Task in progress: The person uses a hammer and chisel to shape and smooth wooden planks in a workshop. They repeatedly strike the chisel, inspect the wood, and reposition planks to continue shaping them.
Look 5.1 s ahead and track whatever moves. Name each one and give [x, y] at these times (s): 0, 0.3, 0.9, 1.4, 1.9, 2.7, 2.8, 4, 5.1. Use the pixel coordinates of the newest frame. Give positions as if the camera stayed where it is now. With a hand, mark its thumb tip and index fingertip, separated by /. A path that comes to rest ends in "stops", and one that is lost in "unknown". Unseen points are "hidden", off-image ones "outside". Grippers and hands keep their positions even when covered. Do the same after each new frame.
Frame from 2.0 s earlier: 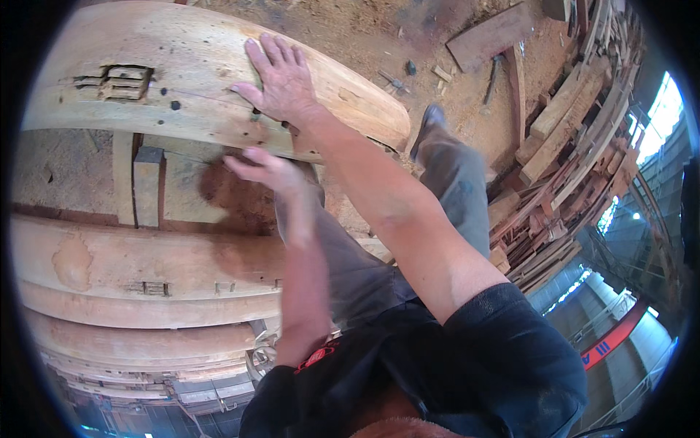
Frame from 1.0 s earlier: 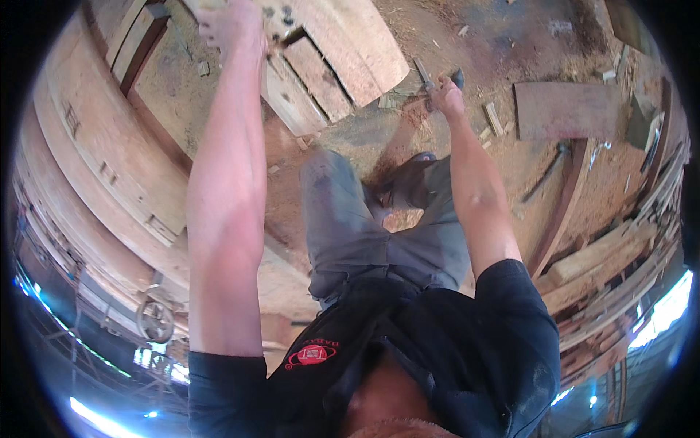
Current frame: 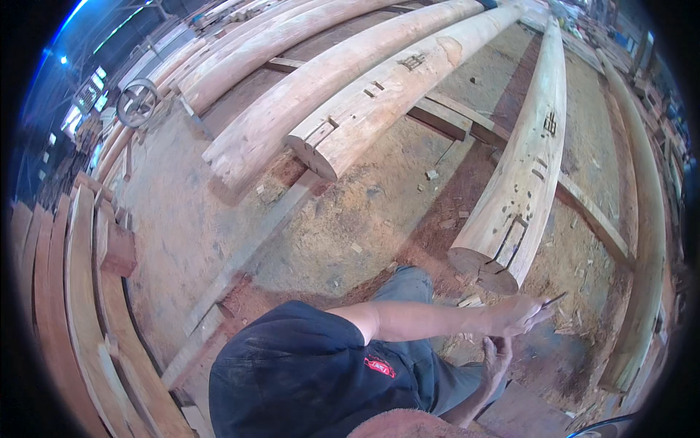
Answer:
dark plumb bob on a string: [481, 334] [472, 328] [451, 314] [470, 294] [458, 281] [466, 294] [466, 292] [473, 285] [473, 284]
slim metal chisel-like tool: [544, 304] [514, 311] [518, 308] [502, 249] [500, 241] [507, 245] hidden hidden hidden
left hand: [548, 316]/[542, 313] [513, 324]/[517, 311] [506, 299]/[517, 298] [510, 257]/[510, 257] [506, 252]/[506, 249] [516, 253]/[516, 248] [512, 249]/[509, 248] [522, 239]/[519, 237] [522, 236]/[520, 236]
right hand: [488, 337]/[492, 330] [517, 334]/[512, 333] [507, 301]/[509, 288] [486, 333]/[491, 328] [481, 340]/[483, 338] stops

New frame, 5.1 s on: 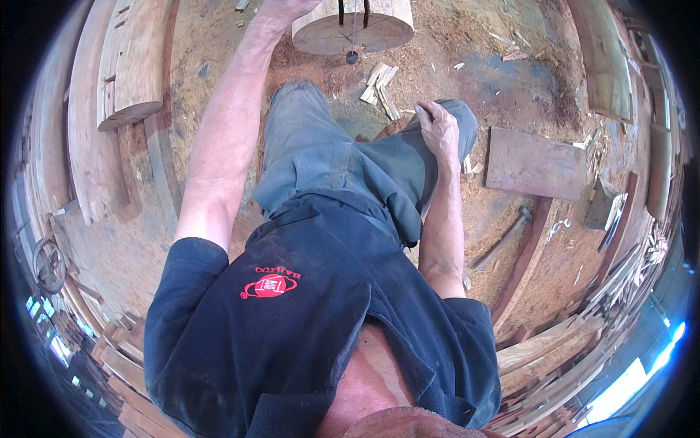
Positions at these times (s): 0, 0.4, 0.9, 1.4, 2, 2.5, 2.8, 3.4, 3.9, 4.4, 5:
dark plumb bob on a string: [351, 57] [355, 57] [357, 57] [414, 93] [394, 123] [375, 158] [365, 177] stops
slim metal chisel-like tool: hidden hidden hidden [376, 0] [381, 122] [381, 162] stops
flat reddish-brown wooden board: [536, 164] [536, 164] [536, 164] [536, 164] [536, 164] [534, 156] [509, 134] [486, 103] [406, 99] [352, 118] [341, 115]
left hand: outside outside outside outside [390, 114]/[389, 113] [402, 122]/[398, 110] [432, 86]/[421, 64] [430, 95]/[437, 87] [316, 99]/[337, 85] [237, 137]/[249, 120] [256, 140]/[268, 126]
right hand: [419, 108]/[421, 103] [418, 109]/[419, 105] [417, 110]/[418, 107] [450, 123]/[456, 117] [502, 187]/[499, 191] [539, 175]/[537, 173] [526, 147]/[526, 147] [490, 136]/[502, 129] [482, 147]/[477, 127] [442, 132]/[433, 116] [436, 142]/[427, 125]

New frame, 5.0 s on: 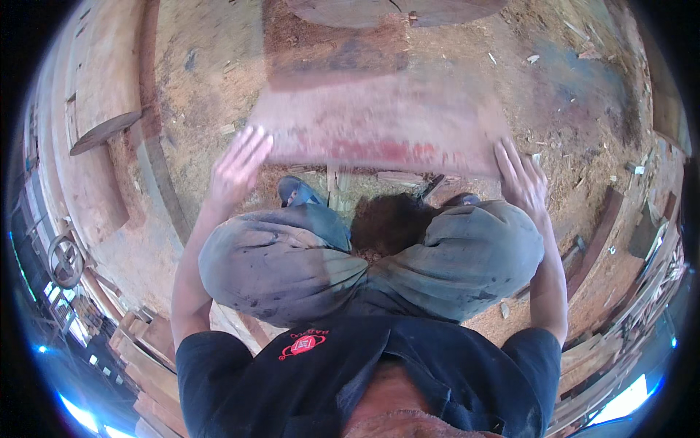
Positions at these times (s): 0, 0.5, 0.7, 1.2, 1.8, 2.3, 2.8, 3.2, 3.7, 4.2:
flat reddish-brown wooden board: [377, 126] [389, 124] [391, 63] [396, 75] [403, 30] [402, 29] [393, 19] [404, 36] [429, 26] [399, 38]
wooden-handled hammer: [573, 250] [573, 250] [573, 250] [573, 250] [573, 250] [573, 250] [573, 250] [557, 260] [559, 256] [431, 192]
left hand: [254, 158]/[268, 138] [258, 174]/[276, 152] [259, 104]/[273, 77] [238, 104]/[245, 77] [271, 41]/[246, 31] [276, 37]/[253, 27] [279, 24]/[250, 13] [282, 41]/[240, 44] [308, 37]/outside [285, 43]/outside
right hand: [507, 167]/[499, 142] [509, 158]/[498, 134] [506, 93]/[496, 68] [518, 90]/[519, 72] [529, 36]/[539, 25] [525, 34]/[538, 16] [569, 212]/[579, 220] [545, 258]/[543, 264] [536, 253]/[534, 256] [485, 155]/[451, 149]

